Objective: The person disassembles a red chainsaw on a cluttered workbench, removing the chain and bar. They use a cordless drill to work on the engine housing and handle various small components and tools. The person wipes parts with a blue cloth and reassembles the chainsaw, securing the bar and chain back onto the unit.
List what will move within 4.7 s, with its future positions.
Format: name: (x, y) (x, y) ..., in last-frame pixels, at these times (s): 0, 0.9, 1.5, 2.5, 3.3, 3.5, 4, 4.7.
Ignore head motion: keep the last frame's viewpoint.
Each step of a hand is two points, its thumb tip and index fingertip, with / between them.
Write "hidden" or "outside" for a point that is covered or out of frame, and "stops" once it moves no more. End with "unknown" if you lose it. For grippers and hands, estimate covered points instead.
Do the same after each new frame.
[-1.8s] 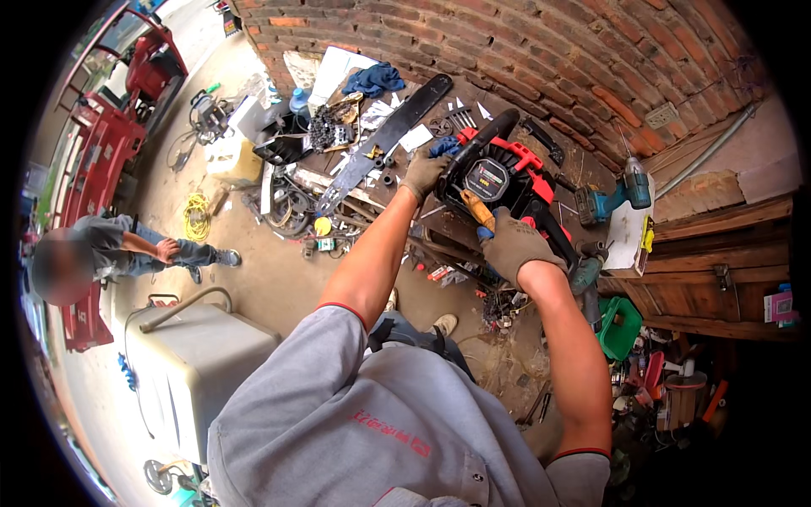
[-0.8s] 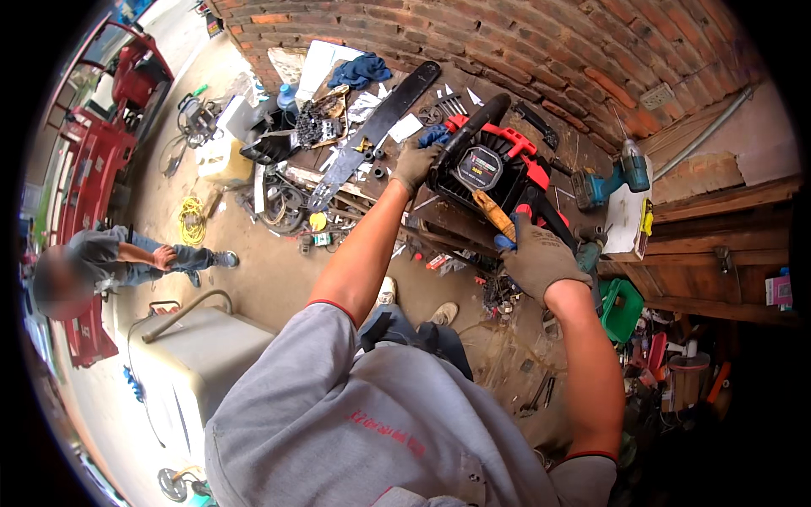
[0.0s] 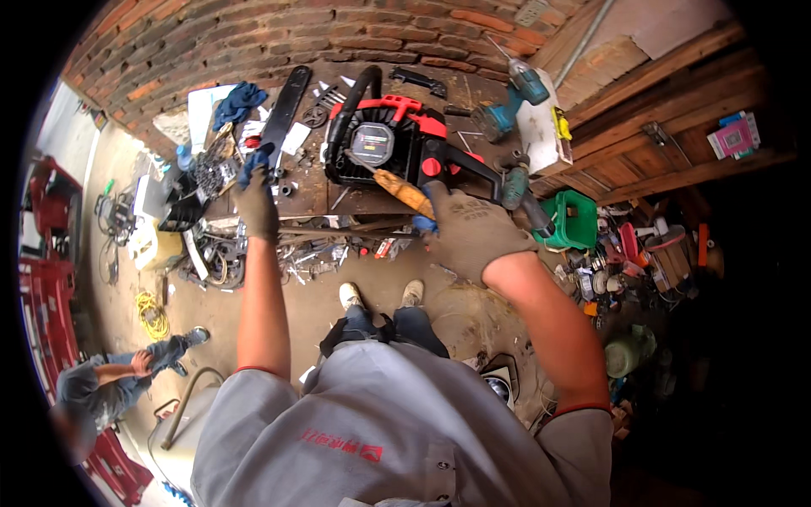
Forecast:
orange air blow gun: (404, 193) (555, 225) (533, 121) (487, 76) hidden hidden hidden hidden
small red tank cap: (252, 142) (273, 169) (237, 183) (290, 157) (327, 120) (328, 123) (327, 130) (326, 145)
left hand: (259, 165)/(265, 152) (273, 194)/(268, 185) (250, 210)/(252, 193) (298, 177)/(301, 166) (305, 174)/(303, 163) (324, 169)/(313, 154) (334, 171)/(329, 162) (320, 169)/(318, 164)
right hand: (430, 232)/(440, 194) (548, 251)/(550, 234) (532, 124)/(530, 121) (559, 38)/(547, 31) (335, 119)/(319, 115) (337, 122)/(321, 118) (335, 129)/(318, 124) (328, 140)/(323, 143)

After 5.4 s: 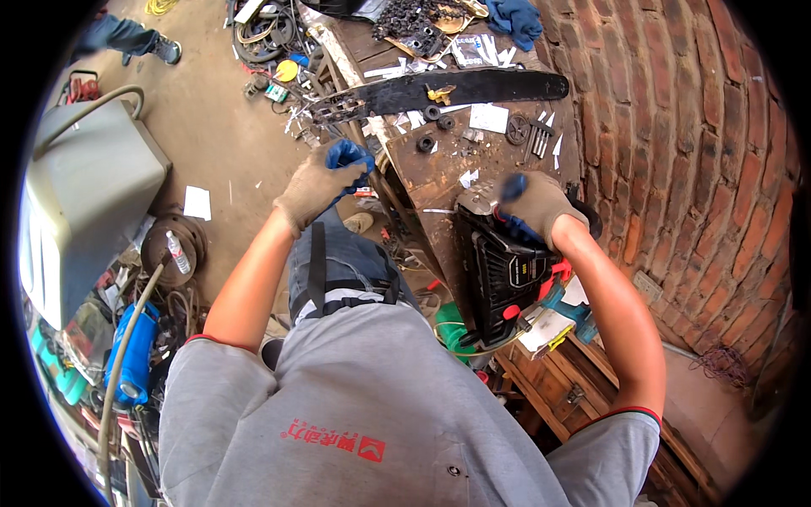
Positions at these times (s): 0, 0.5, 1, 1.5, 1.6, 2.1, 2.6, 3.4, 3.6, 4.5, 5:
left hand: (360, 167)/(358, 161) (338, 173)/(333, 170) (328, 178)/(321, 164) (320, 186)/(313, 175) (316, 189)/(312, 177) (283, 199)/(277, 191) (262, 229)/(263, 242) (248, 227)/(250, 232) (251, 253)/(253, 256) (262, 279)/(266, 282) (264, 269)/(268, 271)
right hand: (505, 205)/(509, 194) (517, 216)/(512, 212) (510, 205)/(516, 205) (511, 215)/(518, 208) (509, 202)/(517, 202) (513, 216)/(522, 208) (511, 219)/(508, 206) (512, 208)/(506, 194) (519, 203)/(517, 192) (530, 201)/(516, 189) (526, 206)/(518, 195)

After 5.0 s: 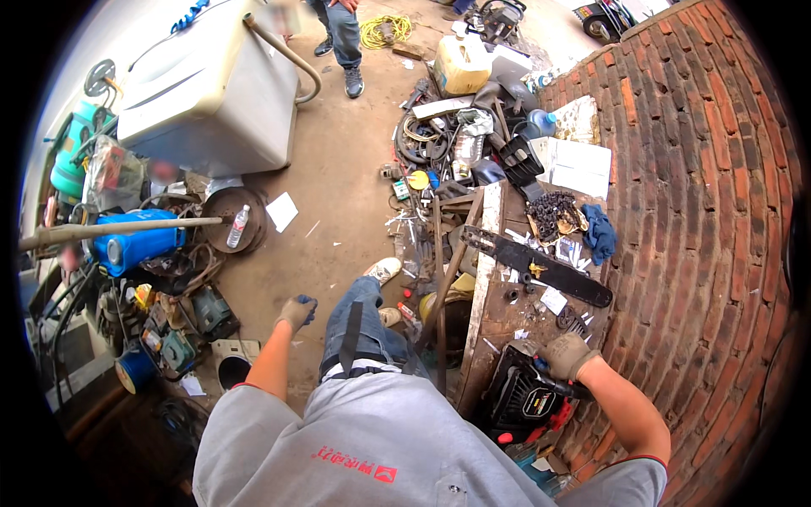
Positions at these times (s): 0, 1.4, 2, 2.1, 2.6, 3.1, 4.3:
red and black chainsaw body: (527, 399) (527, 399) (511, 380) (525, 395) (505, 383) (537, 372) (526, 397)
thin silver metal rod: hidden hidden hidden (546, 440) (546, 440) (546, 440) (518, 440)
left hand: (315, 302)/(316, 306) (367, 270)/(365, 271) (586, 355)/(588, 345) (597, 382)/(606, 364) (571, 389)/(577, 373) (580, 357)/(567, 352) (558, 387)/(584, 375)
right hand: (551, 367)/(547, 359) (530, 458)/(536, 452) (478, 455)/(496, 457) (472, 458)/(489, 460) (462, 441)/(477, 439) (474, 431)/(490, 434) (494, 429)/(499, 433)

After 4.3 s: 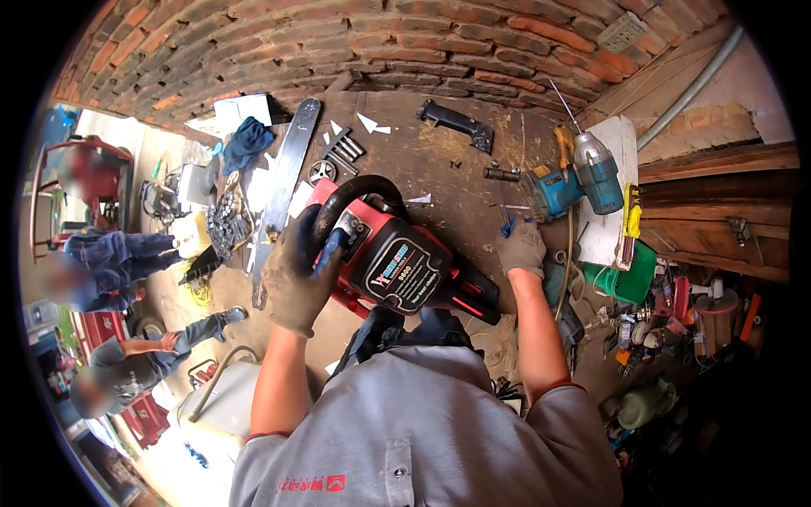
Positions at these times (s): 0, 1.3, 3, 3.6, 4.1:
long dark chainsaw guide bar: (284, 184) (284, 184) (150, 356) (286, 498) (282, 449)
thin silver metal rod: (506, 218) (491, 197) stops
left hand: (336, 247)/(314, 211) (271, 300)/(267, 295) (242, 367)/(222, 360) (257, 407)/(243, 393) (237, 358)/(249, 356)
right hand: (503, 232)/(514, 221) (525, 255)/(528, 237) (291, 312)/(281, 231) (277, 414)/(261, 400) (365, 401)/(350, 382)

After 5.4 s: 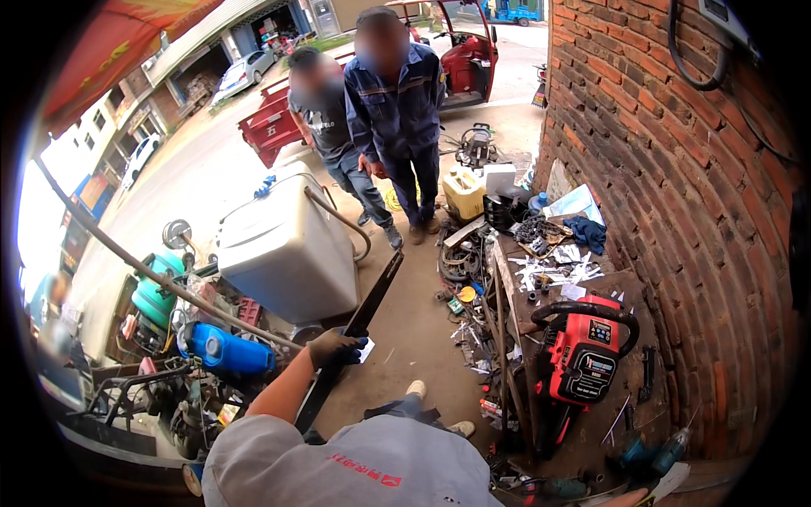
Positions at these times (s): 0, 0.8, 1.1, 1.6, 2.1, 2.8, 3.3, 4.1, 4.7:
orange air blow gun: hidden hidden hidden (493, 372) (447, 248) (475, 209) (481, 205) (471, 210) (480, 215)
long dark chainsaw guide bar: (355, 330) (345, 329) (341, 322) (355, 298) (404, 253) (435, 223) (434, 220) (436, 220) (455, 214)
left hand: (359, 341)/(364, 337) (350, 336)/(353, 339) (349, 321)/(350, 325) (370, 282)/(379, 293) (425, 237)/(430, 248) (457, 217)/(458, 225) (453, 216)/(452, 225) (454, 221)/(457, 221) (442, 224)/(448, 204)
right hand: (669, 454)/(663, 455) outside outside (467, 388)/(481, 384) (440, 269)/(460, 264) (464, 220)/(473, 232) (469, 214)/(475, 228) (459, 221)/(469, 229) (467, 225)/(480, 236)

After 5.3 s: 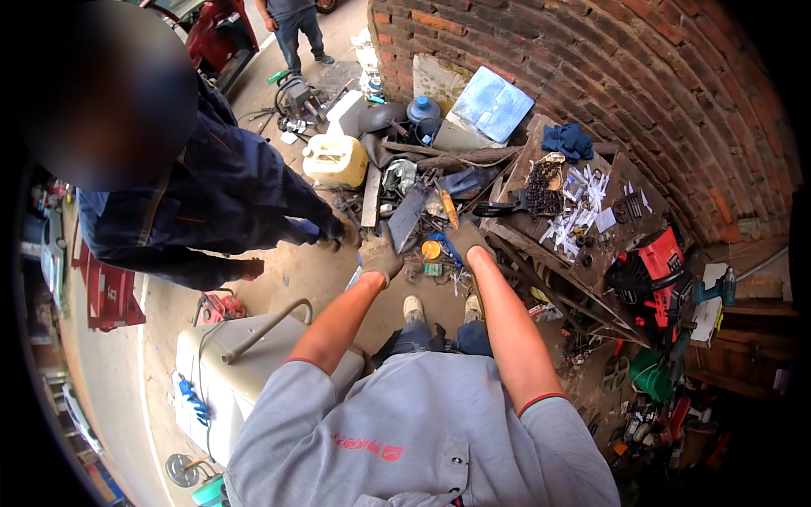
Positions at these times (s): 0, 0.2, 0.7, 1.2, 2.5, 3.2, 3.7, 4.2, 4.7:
orange air blow gun: (449, 209) (453, 206) (444, 250) (556, 386) (558, 406) (580, 395) (722, 341) (710, 296) (696, 259)
long dark chainsaw guide bar: (399, 226) (398, 220) (407, 217) (384, 259) (484, 296) (492, 309) (496, 314) (560, 373) (575, 372)
left hand: (404, 254)/(380, 222) (396, 250)/(376, 218) (394, 251)/(380, 216) (392, 265)/(378, 234) (495, 279)/(480, 281) (478, 275)/(491, 277) (477, 290)/(492, 282) (552, 361)/(549, 347) (567, 360)/(561, 346)
right hand: (451, 229)/(461, 228) (447, 229)/(464, 227) (445, 279)/(451, 262) (551, 406)/(564, 385) (558, 424)/(566, 406) (583, 417)/(584, 402) (708, 345)/(706, 343) (693, 257)/(692, 254) (723, 282)/(720, 273)

